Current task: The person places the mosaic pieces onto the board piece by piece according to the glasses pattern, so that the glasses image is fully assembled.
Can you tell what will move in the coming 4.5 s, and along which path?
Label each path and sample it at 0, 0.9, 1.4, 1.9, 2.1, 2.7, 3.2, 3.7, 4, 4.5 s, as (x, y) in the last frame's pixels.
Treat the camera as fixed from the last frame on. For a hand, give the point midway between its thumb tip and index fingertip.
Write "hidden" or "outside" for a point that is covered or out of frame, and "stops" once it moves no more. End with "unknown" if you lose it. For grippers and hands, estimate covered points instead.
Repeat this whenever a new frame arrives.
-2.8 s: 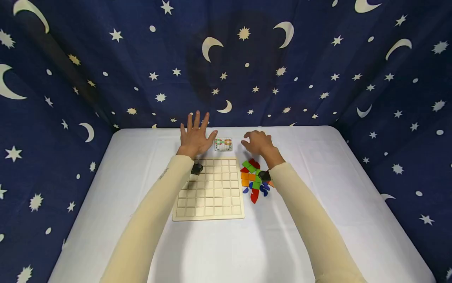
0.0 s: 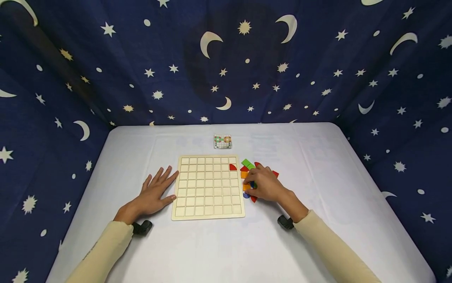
orange square tile: (246, 187) (249, 186) (248, 183) (225, 168) stops
red quarter-circle tile: (244, 169) (244, 169) (244, 169) hidden hidden hidden (247, 167) (245, 167) (236, 160) (217, 168)
right hand: (245, 191) (247, 192) (247, 185) (224, 170) (225, 171) (238, 169) (244, 172) (243, 172) (234, 160) (218, 166)

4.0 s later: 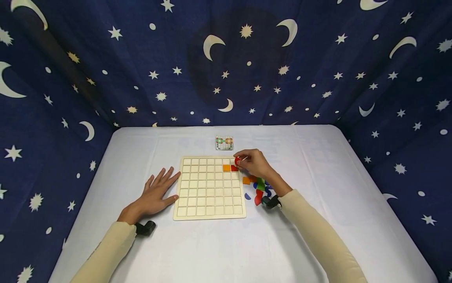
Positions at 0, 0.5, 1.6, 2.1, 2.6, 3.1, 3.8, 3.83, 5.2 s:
red quarter-circle tile: (237, 160) (219, 168) stops
orange square tile: (246, 180) (246, 180) hidden (245, 180) (248, 179) (229, 178) (218, 176) stops
right hand: (236, 161) (220, 167) (228, 169) (242, 182) (247, 181) (227, 181) (218, 181) (218, 181) (258, 168)

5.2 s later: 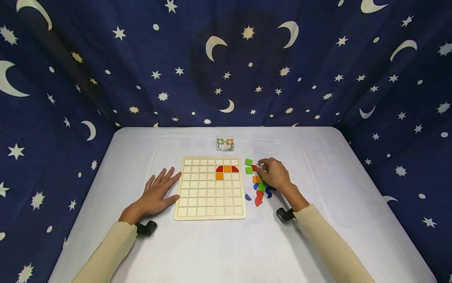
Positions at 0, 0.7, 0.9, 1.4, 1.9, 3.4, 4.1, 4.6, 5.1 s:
red quarter-circle tile: (255, 168) (252, 167) (245, 172) (231, 177) (219, 183) stops
right hand: (258, 169) (250, 169) (244, 173) (230, 178) (218, 183) (223, 178) (218, 185) (237, 185) (259, 190)

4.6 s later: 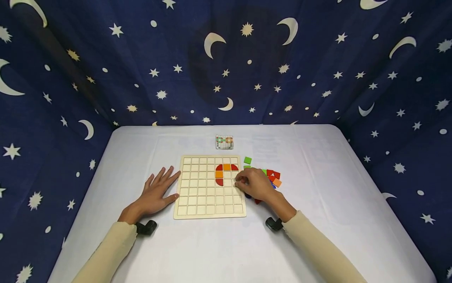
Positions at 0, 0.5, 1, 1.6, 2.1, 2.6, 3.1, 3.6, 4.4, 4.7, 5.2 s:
orange square tile: (255, 178) (255, 178) (255, 178) (256, 177) (254, 176) (235, 178) (227, 183) stops
right hand: (236, 184) (259, 189) (259, 203) (258, 183) (254, 179) (236, 181) (226, 185) (237, 190) (256, 193) (262, 192) (263, 209)

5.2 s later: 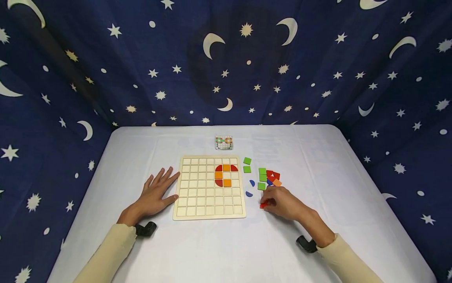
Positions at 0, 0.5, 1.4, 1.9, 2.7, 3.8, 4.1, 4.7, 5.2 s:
red quarter-circle tile: (263, 205) (252, 191) (234, 182) stops
orange square tile: (277, 182) (277, 182) (277, 182) (277, 182) (276, 182) (234, 175) stops
right hand: (262, 209) (251, 196) (235, 184) (257, 184) (278, 187) (236, 177) (239, 179) (248, 197) (241, 195)

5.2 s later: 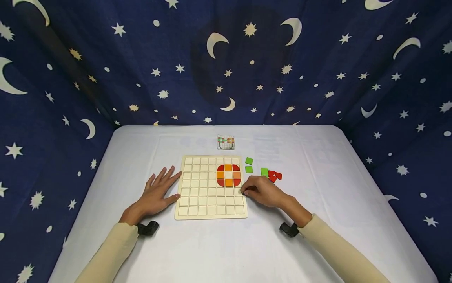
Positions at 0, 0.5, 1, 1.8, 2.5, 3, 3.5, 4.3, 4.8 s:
blue semicircle tile: (253, 182) (253, 182) (253, 182) (253, 182) (254, 183) (258, 185) (253, 190) (236, 201) (237, 200)
right hand: (243, 195) (236, 192) (235, 194) (262, 187) (257, 185) (257, 189) (253, 193) (238, 202) (236, 203)

